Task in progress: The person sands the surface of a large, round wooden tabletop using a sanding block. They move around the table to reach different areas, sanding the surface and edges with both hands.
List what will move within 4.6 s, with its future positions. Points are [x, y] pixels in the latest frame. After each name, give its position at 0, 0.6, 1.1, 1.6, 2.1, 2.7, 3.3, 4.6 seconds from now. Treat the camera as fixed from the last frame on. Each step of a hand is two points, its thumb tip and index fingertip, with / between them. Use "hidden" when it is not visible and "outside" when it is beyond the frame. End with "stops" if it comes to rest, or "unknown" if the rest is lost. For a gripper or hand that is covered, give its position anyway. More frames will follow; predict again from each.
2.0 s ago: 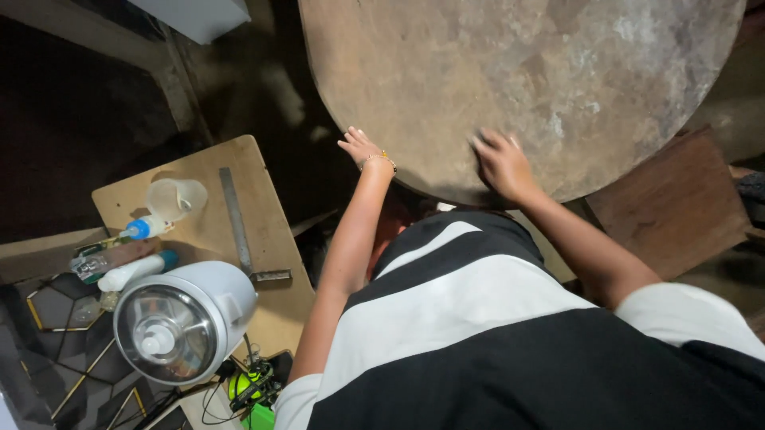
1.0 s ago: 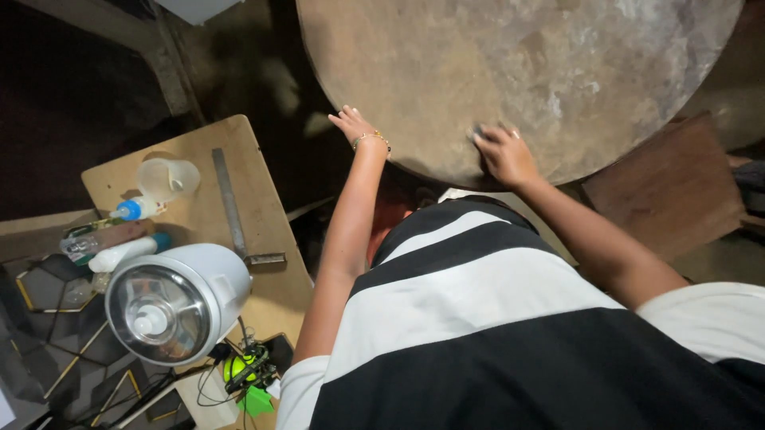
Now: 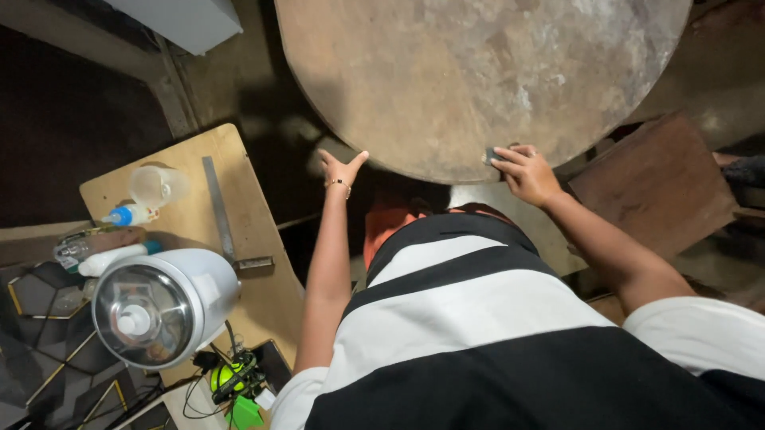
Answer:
dark gray sanding block: [493, 155] [485, 159] [426, 144] [492, 169] [460, 153] [434, 149] [460, 156] [461, 156]
left hand: [368, 154]/[321, 152] [389, 225]/[367, 209] [396, 225]/[392, 215] [426, 190]/[385, 153] [437, 182]/[385, 155] [412, 246]/[381, 233] [348, 274]/[323, 265] [397, 203]/[376, 160]
right hand: [505, 169]/[493, 165] [489, 171]/[486, 169] [434, 152]/[420, 144] [512, 177]/[493, 174] [474, 161]/[460, 160] [446, 155]/[435, 154] [463, 175]/[452, 157] [469, 170]/[454, 160]

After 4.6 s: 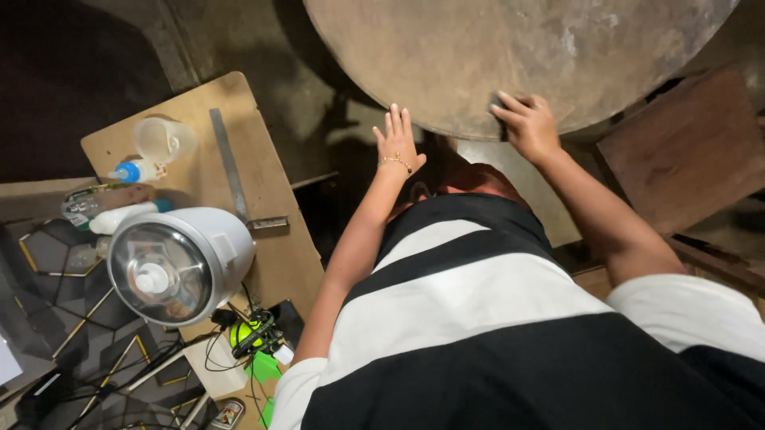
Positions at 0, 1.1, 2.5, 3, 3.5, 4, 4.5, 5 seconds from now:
dark gray sanding block: [500, 105] [481, 97] [505, 98] [550, 97] [501, 70] [457, 92] [487, 121] [454, 112]
left hand: [423, 158]/[404, 109] [404, 136]/[403, 112] [403, 134]/[404, 110] [444, 131]/[430, 105] [490, 69]/[487, 78] [453, 89]/[455, 90] [368, 25]/[372, 22] outside
right hand: [507, 121]/[492, 110] [478, 111]/[473, 98] [486, 113]/[484, 94] [548, 109]/[556, 83] [494, 80]/[506, 50] [446, 107]/[457, 73] [487, 122]/[497, 128] [456, 113]/[448, 132]

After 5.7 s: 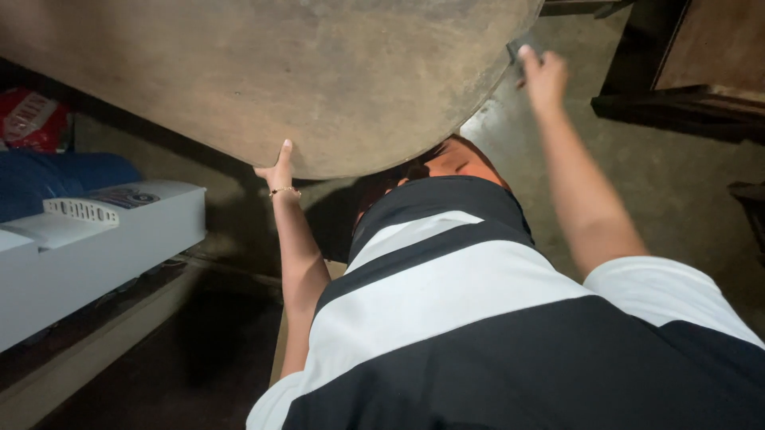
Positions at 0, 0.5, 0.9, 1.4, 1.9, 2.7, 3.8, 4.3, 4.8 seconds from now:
dark gray sanding block: [519, 51] [501, 63] [522, 39] [512, 43] [491, 71] outside [511, 35] outside outside
left hand: [295, 141]/[256, 167] [293, 141]/[259, 166] [288, 141]/[255, 171] [293, 142]/[263, 171] [315, 148]/[298, 182] [379, 140]/[335, 173] [400, 144]/[342, 166] [392, 145]/[336, 170] [391, 146]/[333, 172]
right hand: [520, 50]/[528, 72] [506, 57]/[526, 60] [527, 35]/[537, 60] [511, 39]/[530, 58] [488, 69]/[508, 90] outside [514, 29]/[535, 41] outside/[552, 5] outside

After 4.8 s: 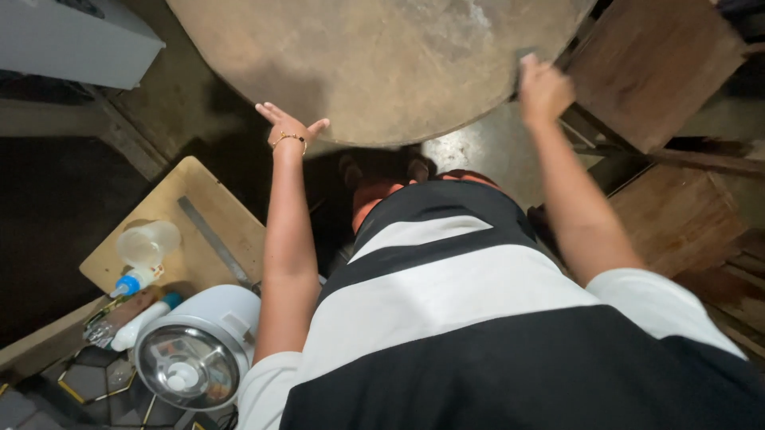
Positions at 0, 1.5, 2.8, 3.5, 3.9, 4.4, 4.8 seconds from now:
dark gray sanding block: [526, 60] [462, 16] [473, 31] [476, 51] outside [477, 1] outside
left hand: [329, 121]/[264, 106] [322, 121]/[260, 104] [248, 96]/[287, 101] [240, 76]/[287, 88] [234, 71]/[284, 88] [235, 77]/[278, 89] [243, 91]/[285, 98]
right hand: [531, 54]/[536, 82] [460, 20]/[475, 50] [475, 44]/[473, 29] [471, 69]/[472, 55] outside [477, 22]/[476, 4] outside

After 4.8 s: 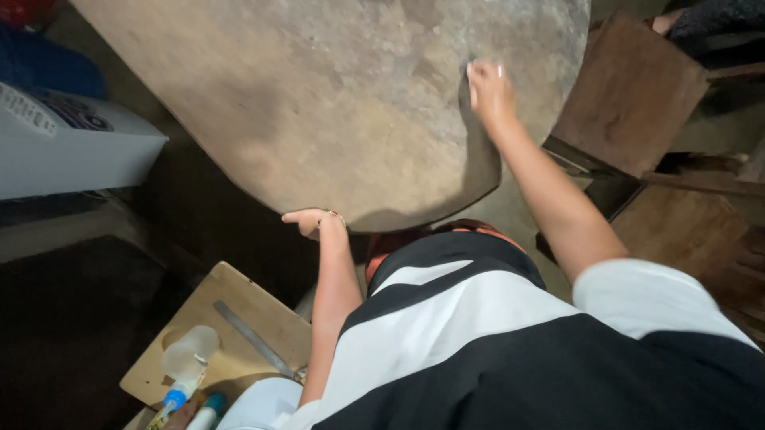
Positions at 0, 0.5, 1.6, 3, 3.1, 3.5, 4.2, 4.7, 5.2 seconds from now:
dark gray sanding block: [471, 68] [461, 104] [474, 70] [442, 95] [433, 71] [453, 174] [426, 120] [409, 80] [446, 161]
right hand: [475, 82]/[467, 67] [469, 118]/[457, 107] [479, 93]/[472, 76] [456, 113]/[441, 97] [448, 95]/[433, 74] [469, 195]/[454, 180] [437, 140]/[425, 122] [426, 101]/[409, 81] [461, 183]/[443, 164]

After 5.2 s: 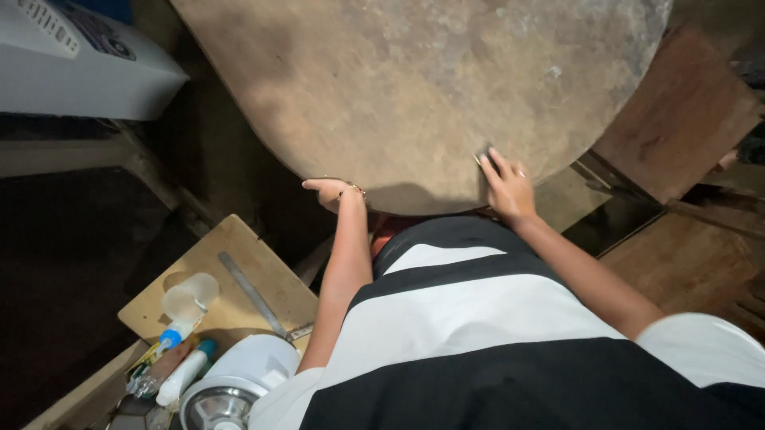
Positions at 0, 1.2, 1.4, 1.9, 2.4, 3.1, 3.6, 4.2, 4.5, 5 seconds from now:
dark gray sanding block: [485, 155] [412, 29] [435, 72] [456, 68] [447, 136] [562, 60] [554, 101] [545, 122] [548, 111] [542, 80]
left hand: [302, 187]/[344, 180] [297, 171]/[336, 175] [301, 174]/[334, 178] [293, 178]/[325, 180] [299, 183]/[344, 178] [308, 182]/[340, 180] [307, 182]/[341, 180] [308, 178]/[342, 185] stops
right hand: [496, 181]/[482, 158] [422, 50]/[408, 30] [450, 99]/[433, 74] [469, 89]/[451, 74] [456, 155]/[445, 145] [563, 96]/[561, 59] [551, 124]/[549, 104] [530, 146]/[540, 125] [528, 127]/[541, 109] [526, 112]/[535, 80]

